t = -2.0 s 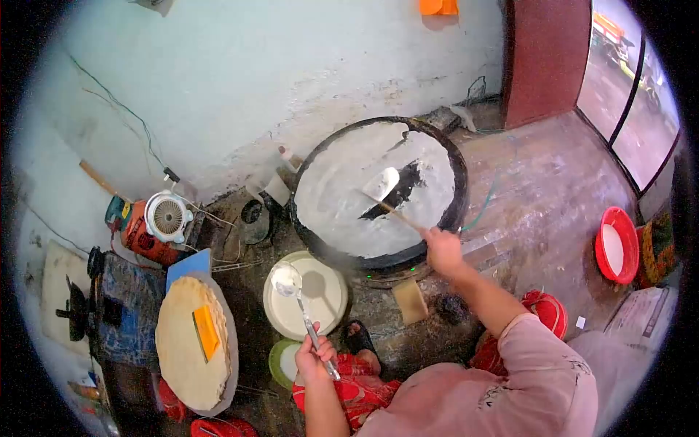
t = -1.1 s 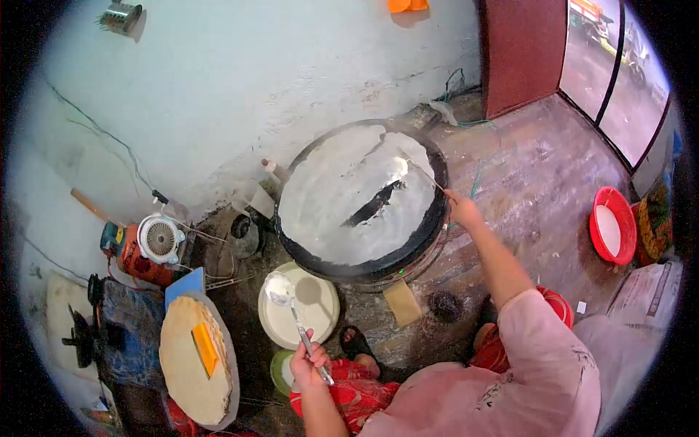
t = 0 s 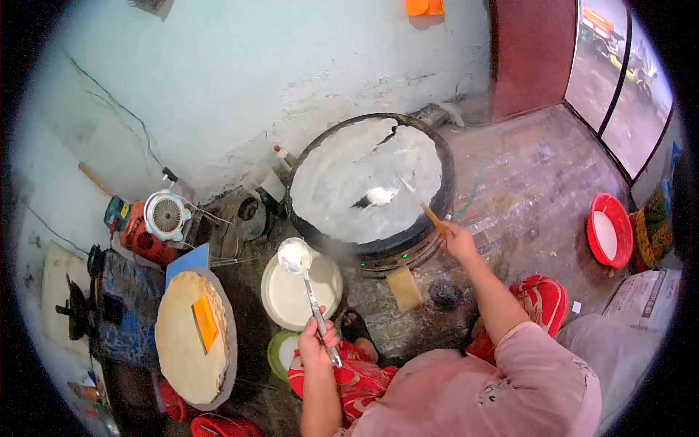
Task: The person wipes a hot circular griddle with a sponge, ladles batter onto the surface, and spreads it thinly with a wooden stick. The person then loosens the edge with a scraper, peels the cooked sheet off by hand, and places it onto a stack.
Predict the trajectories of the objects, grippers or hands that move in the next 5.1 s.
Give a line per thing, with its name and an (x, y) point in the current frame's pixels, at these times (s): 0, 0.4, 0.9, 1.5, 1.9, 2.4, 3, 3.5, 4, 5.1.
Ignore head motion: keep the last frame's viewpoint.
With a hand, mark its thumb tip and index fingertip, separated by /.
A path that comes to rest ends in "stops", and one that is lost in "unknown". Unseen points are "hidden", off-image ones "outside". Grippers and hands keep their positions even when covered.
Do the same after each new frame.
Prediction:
metal ladle: (309, 291) (321, 277) (345, 236) (302, 231) (275, 312) (302, 317) stops
wooden spreading stick: (427, 210) (408, 226) (387, 232) (376, 255) (383, 262) (426, 245) (425, 202) (414, 216) (402, 236) (378, 177)
left hand: (310, 317)/(322, 308) (323, 313)/(332, 309) (354, 260)/(360, 262) (292, 270)/(309, 249) (270, 322)/(280, 317) (262, 313)/(267, 309) (325, 270)/(332, 265) (329, 271)/(337, 266) (330, 270)/(339, 264) (336, 269)/(345, 264)
right hand: (442, 233)/(437, 225) (421, 247)/(417, 239) (402, 257)/(400, 247) (389, 266)/(385, 260) (412, 285)/(410, 278) (437, 274)/(437, 249) (443, 234)/(442, 224) (441, 240)/(436, 229) (428, 265)/(424, 245) (405, 208)/(401, 196)

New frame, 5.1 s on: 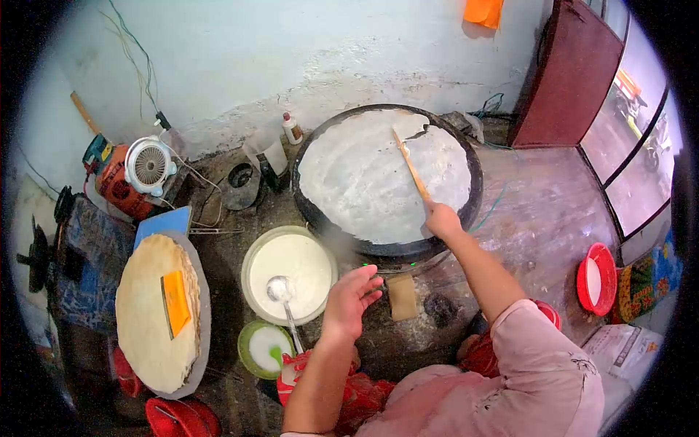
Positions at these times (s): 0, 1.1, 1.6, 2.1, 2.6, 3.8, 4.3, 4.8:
wooden spreading stick: (415, 175) (395, 194) (326, 264) (321, 274) stops
orange plastic scraper: (175, 303) (175, 303) (175, 303) (175, 303) (176, 302) (366, 337) (471, 150) (462, 148)
left hand: (362, 274)/(370, 268) (363, 277)/(372, 269) (375, 278)/(385, 271) (292, 274)/(301, 262) (195, 319)/(174, 323) (348, 357)/(342, 345) (348, 355)/(327, 338) (355, 331)/(340, 313)
right hand: (431, 214)/(428, 200) (419, 223)/(415, 212) (375, 295)/(369, 287) (359, 321)/(359, 309) (408, 335)/(407, 328) (392, 327)/(387, 312) (481, 160)/(484, 155) (475, 154)/(477, 151)

